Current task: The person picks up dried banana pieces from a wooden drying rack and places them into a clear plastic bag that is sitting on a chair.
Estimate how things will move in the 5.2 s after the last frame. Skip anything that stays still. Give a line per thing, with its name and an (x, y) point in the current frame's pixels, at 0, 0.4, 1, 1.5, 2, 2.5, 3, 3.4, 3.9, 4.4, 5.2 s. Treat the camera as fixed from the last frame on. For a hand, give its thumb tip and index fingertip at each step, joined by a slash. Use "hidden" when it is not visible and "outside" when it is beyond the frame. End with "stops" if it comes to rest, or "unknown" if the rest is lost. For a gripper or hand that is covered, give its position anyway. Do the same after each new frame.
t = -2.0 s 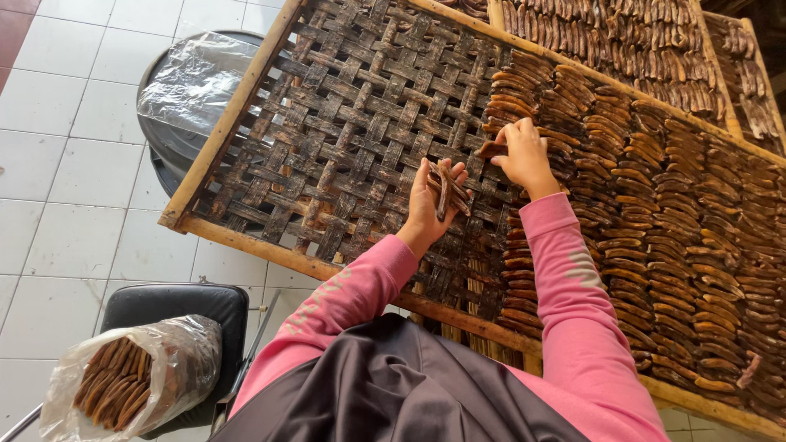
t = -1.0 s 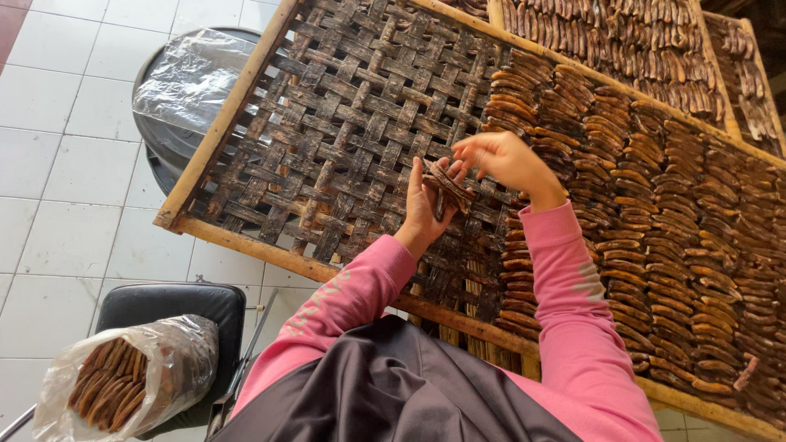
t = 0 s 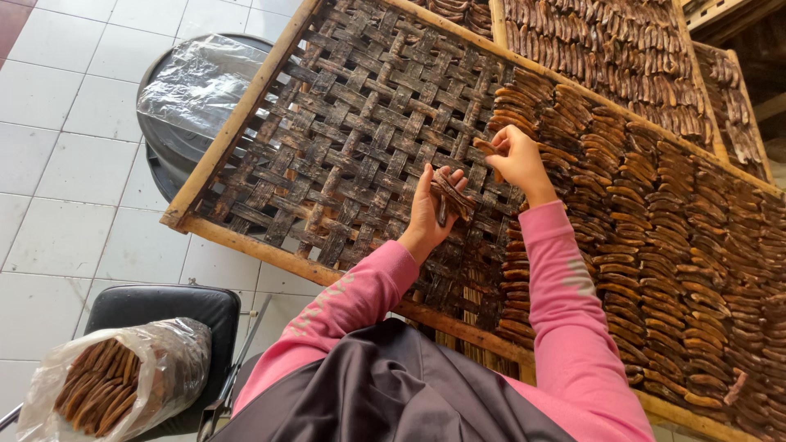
bunch of dried banana pieces: (450, 195) (452, 192) (450, 192) (332, 196) (164, 342) (186, 337) (183, 348) (174, 357) (164, 355) (152, 356) (153, 357)
dried banana piece: (486, 147) (456, 164) hidden hidden hidden hidden hidden hidden hidden hidden hidden
dried banana piece: hidden hidden (518, 130) (303, 157) (210, 281) (198, 309) hidden hidden hidden hidden hidden
clear plastic bag of dried bananas: (115, 382) (115, 382) (115, 382) (115, 382) (115, 382) (115, 382) (115, 382) (115, 382) (115, 382) (115, 382) (155, 375)
left hand: (425, 166)/(448, 166) (426, 165)/(448, 167) (441, 170)/(448, 160) (308, 183)/(313, 168) (184, 322)/(156, 337) (201, 332)/(180, 335) (200, 336)/(183, 351) (168, 345)/(183, 337) (181, 349)/(158, 360) (169, 345)/(147, 360) (164, 348)/(157, 350)
right hand: (486, 158)/(492, 147) (487, 138)/(480, 138) (518, 141)/(526, 129) (317, 156)/(307, 152) (218, 275)/(206, 273) (197, 313)/(191, 307) (208, 312)/(202, 309) (190, 338)/(181, 334) (211, 322)/(203, 319) (212, 319)/(203, 314) (183, 318)/(180, 318)

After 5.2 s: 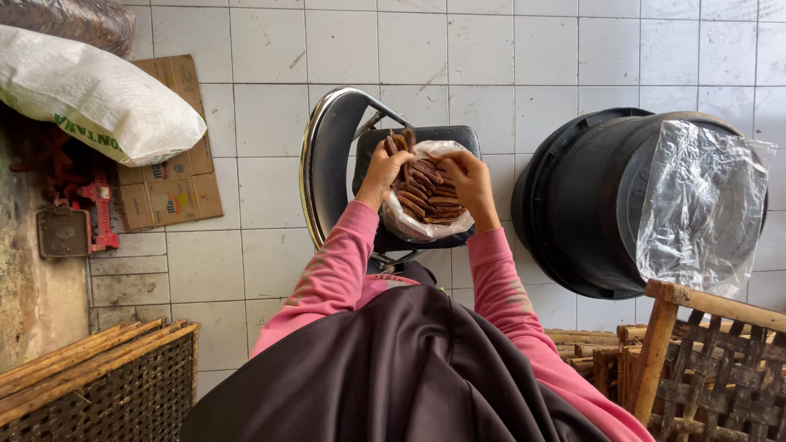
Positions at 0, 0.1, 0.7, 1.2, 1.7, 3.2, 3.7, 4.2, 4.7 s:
bunch of dried banana pieces: (399, 144) (388, 135) (444, 123) (419, 120) (419, 135) (419, 132) (409, 150) (400, 168) (441, 245)
clear plastic bag of dried bananas: (431, 190) (429, 189) (448, 183) (437, 172) stops
left hand: (412, 153)/(403, 142) (413, 145)/(393, 130) (433, 129)/(438, 120) (441, 131)/(423, 121) (432, 144)/(424, 128) (428, 146)/(414, 125) (417, 149)/(417, 146) (406, 154)/(407, 157) (437, 263)/(446, 240)
right hand: (445, 161)/(442, 157) (461, 156)/(457, 156) (434, 166)/(435, 161) (440, 163)/(440, 158) (440, 150)/(441, 137) (440, 165)/(440, 159) (431, 161)/(431, 154) (455, 170)/(453, 165) (424, 188)/(417, 178)

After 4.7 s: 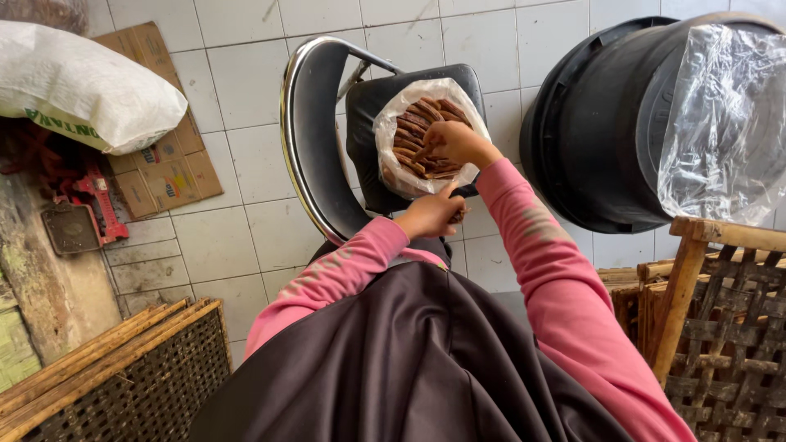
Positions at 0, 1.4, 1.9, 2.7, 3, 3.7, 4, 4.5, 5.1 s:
bunch of dried banana pieces: (456, 212) (408, 153) (405, 155) (401, 157) (409, 158) (406, 154) (405, 155) (407, 148) (410, 149)
left hand: (452, 231)/(461, 207) (418, 151)/(413, 145) (417, 150)/(411, 143) (406, 138)/(402, 136) (415, 151)/(410, 140) (410, 142)/(405, 134) (409, 146)/(405, 137) (414, 141)/(408, 131) (419, 146)/(414, 135)
right hand: (437, 152)/(429, 141) (431, 157)/(428, 148) (442, 171)/(430, 155) (440, 162)/(435, 150) (445, 164)/(440, 159) (446, 161)/(435, 158) (446, 161)/(442, 158) (442, 163)/(436, 162) (450, 163)/(440, 156)

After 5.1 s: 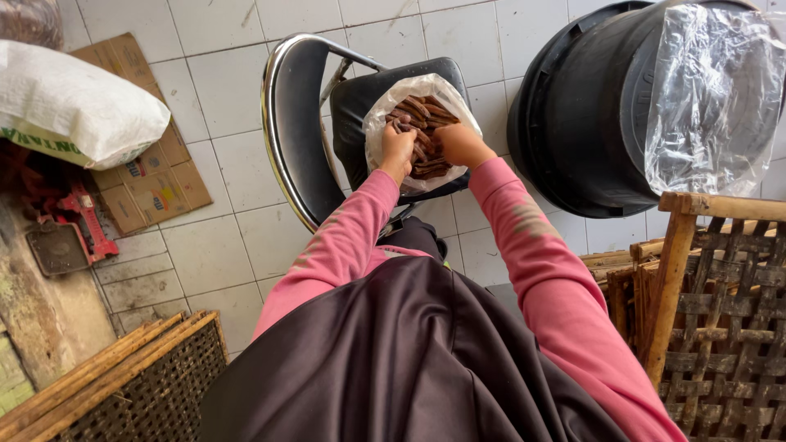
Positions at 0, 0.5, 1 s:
left hand: (414, 131)/(409, 120) (416, 131)/(409, 122) (416, 150)/(416, 144)

